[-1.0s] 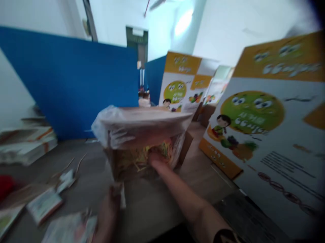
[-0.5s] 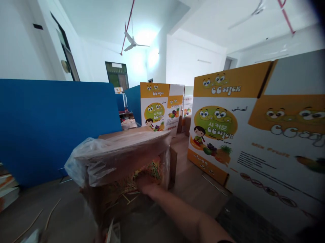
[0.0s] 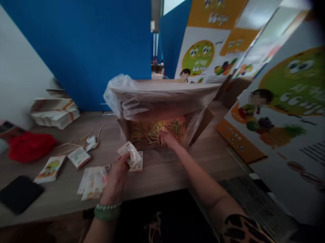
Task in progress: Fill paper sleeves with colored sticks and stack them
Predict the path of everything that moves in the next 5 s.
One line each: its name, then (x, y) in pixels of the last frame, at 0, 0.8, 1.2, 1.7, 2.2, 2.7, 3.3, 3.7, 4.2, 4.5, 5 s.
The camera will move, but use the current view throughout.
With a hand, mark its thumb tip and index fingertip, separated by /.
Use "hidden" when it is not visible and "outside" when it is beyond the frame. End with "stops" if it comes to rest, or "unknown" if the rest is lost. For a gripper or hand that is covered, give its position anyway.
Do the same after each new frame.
printed paper sleeve: (130, 155) (135, 162) (138, 170) (142, 168) (142, 171) (147, 148) (148, 143) (148, 144) (144, 150) (139, 161) (145, 176)
bunch of colored sticks: (162, 134) (151, 157) (148, 160) (151, 154) (147, 157) (147, 147) (148, 138) (148, 138) (145, 146) (141, 156) hidden
left hand: (132, 152)/(132, 154) (138, 162)/(138, 160) (142, 165)/(141, 165) (146, 169)/(137, 175) (147, 170)/(143, 175) (153, 146)/(153, 144) (152, 143)/(151, 142) (152, 143)/(151, 142) (147, 150)/(145, 146) (145, 166)/(143, 158) (143, 175)/(147, 172)
right hand: (155, 135)/(153, 136) (147, 160)/(146, 155) (147, 163)/(144, 162) (150, 146)/(152, 147) (143, 155)/(145, 156) (142, 139)/(139, 139) (150, 134)/(149, 136) (152, 132)/(152, 134) (149, 152)/(148, 152) (146, 162)/(147, 163) (149, 177)/(151, 175)

